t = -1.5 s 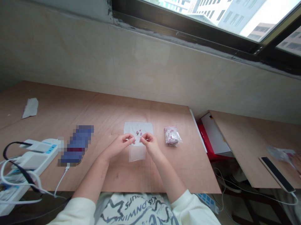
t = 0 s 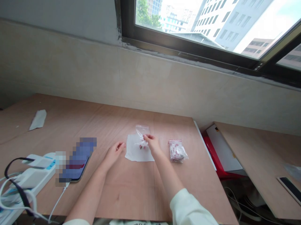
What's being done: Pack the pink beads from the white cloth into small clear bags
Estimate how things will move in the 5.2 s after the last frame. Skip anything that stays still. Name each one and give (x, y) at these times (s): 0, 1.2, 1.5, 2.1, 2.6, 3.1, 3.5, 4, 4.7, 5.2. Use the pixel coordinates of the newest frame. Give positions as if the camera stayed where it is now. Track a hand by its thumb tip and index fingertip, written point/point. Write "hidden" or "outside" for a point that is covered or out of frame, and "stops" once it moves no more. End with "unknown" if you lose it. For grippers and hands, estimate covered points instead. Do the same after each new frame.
small clear zip bag: (142, 133) (145, 126) stops
small clear zip bag: hidden (176, 148) (170, 147) (138, 155) (139, 156) (138, 155) (137, 151) (132, 153) stops
left hand: (125, 144)/(127, 145) (124, 151)/(124, 151) (131, 146)/(131, 143) (138, 154)/(137, 151) (140, 152)/(139, 154) (134, 152)/(131, 157) (132, 148)/(133, 148) (126, 150)/(125, 155) (125, 154)/(122, 152) (126, 148)/(123, 147)
right hand: (144, 136)/(144, 138) (180, 149)/(176, 146) (172, 145)/(170, 142) (142, 152)/(144, 156) (139, 151)/(141, 154) (144, 153)/(146, 157) (140, 149)/(138, 150) (139, 152)/(140, 153) stops

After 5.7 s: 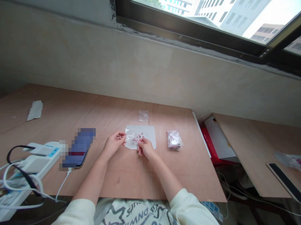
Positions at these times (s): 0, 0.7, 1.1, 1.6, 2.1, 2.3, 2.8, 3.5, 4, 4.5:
small clear zip bag: (132, 139) (134, 137) (134, 137) (134, 136) (131, 139) (137, 137) (139, 140) (139, 142) (141, 144) (139, 140)
left hand: (128, 135)/(125, 135) (129, 133)/(127, 133) (129, 134)/(127, 133) (130, 132)/(128, 131) (125, 140)/(123, 139) (125, 137)/(124, 134) (136, 134)/(135, 136) (138, 132)/(138, 135) (142, 134)/(141, 138) (135, 133)/(133, 137)
right hand: (138, 142)/(139, 142) (138, 141)/(140, 142) (138, 140)/(140, 142) (138, 140)/(140, 142) (139, 138)/(142, 140) (144, 135)/(144, 135) (144, 134)/(146, 135) (141, 131)/(143, 133) (141, 132)/(143, 135) (144, 131)/(146, 135)

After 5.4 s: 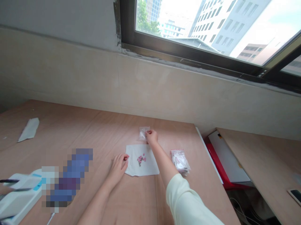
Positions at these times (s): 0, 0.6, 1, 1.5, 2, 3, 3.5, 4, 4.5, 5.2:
small clear zip bag: hidden hidden (179, 161) (144, 163) (138, 170) (139, 168) (136, 169) (130, 165) (129, 164) (131, 162)
left hand: (126, 161)/(129, 158) (127, 161)/(128, 159) (126, 161)/(128, 157) (139, 165)/(140, 163) (141, 170)/(135, 173) (140, 164)/(137, 168) (130, 165)/(132, 165) (125, 164)/(124, 167) (123, 164)/(121, 163) (126, 159)/(123, 160)
right hand: (146, 133)/(146, 133) (171, 149)/(174, 145) (183, 162)/(179, 161) (150, 160)/(149, 160) (139, 167)/(142, 173) (140, 166)/(141, 164) (139, 166)/(137, 162) (138, 167)/(139, 168) stops

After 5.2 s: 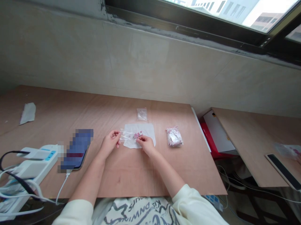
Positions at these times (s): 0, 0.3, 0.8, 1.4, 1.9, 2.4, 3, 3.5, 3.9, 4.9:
small clear zip bag: (128, 137) (129, 136) (131, 135) (133, 136) (131, 134) (139, 138) (140, 141) (139, 140) (138, 146) (140, 149)
left hand: (124, 134)/(121, 135) (126, 132)/(124, 136) (128, 130)/(125, 132) (130, 130)/(128, 132) (128, 132)/(126, 135) (135, 132)/(135, 133) (135, 133)/(134, 135) (136, 134)/(134, 137) (139, 136)/(137, 140) (139, 138)/(138, 142)
right hand: (137, 140)/(136, 141) (137, 139)/(137, 141) (137, 138)/(137, 140) (137, 138)/(137, 140) (139, 135)/(139, 137) (146, 132)/(143, 131) (144, 132)/(145, 134) (143, 133)/(144, 135) (140, 135)/(140, 136) (141, 135)/(143, 137)

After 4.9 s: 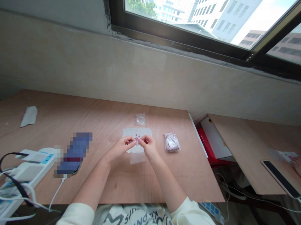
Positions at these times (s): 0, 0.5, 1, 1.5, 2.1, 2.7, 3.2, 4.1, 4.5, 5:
small clear zip bag: (138, 152) (136, 146) (142, 124) (139, 118) stops
small clear zip bag: hidden hidden hidden hidden (169, 137) (157, 140) (137, 144) (133, 147) (133, 144) (129, 146)
left hand: (137, 141)/(135, 146) (133, 137)/(132, 141) (123, 139)/(124, 139) (122, 142)/(124, 142) (123, 143)/(124, 142) (128, 138)/(130, 135) (132, 147)/(130, 148) (132, 144)/(128, 148) (132, 145)/(127, 149) (123, 143)/(121, 148)
right hand: (139, 139)/(140, 141) (139, 136)/(140, 140) (142, 124)/(143, 126) (142, 117)/(143, 117) (168, 140)/(170, 138) (159, 135)/(155, 135) (142, 142)/(144, 139) (137, 145)/(140, 148) (135, 145)/(133, 142) (132, 143)/(134, 142)

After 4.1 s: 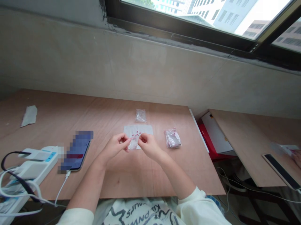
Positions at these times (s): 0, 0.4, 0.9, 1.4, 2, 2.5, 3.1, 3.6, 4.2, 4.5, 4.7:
small clear zip bag: (134, 143) (134, 140) (130, 143) (127, 139) (128, 138) (130, 136) stops
left hand: (133, 141)/(129, 145) (133, 142)/(128, 146) (124, 140)/(123, 145) (120, 137)/(118, 140) (121, 136)/(118, 138) (124, 133)/(121, 134) (126, 131)/(123, 132) stops
right hand: (138, 142)/(141, 144) (136, 141)/(134, 139) (133, 140)/(135, 139) (133, 141)/(135, 143) (135, 142)/(137, 143) (135, 140)/(137, 142) stops

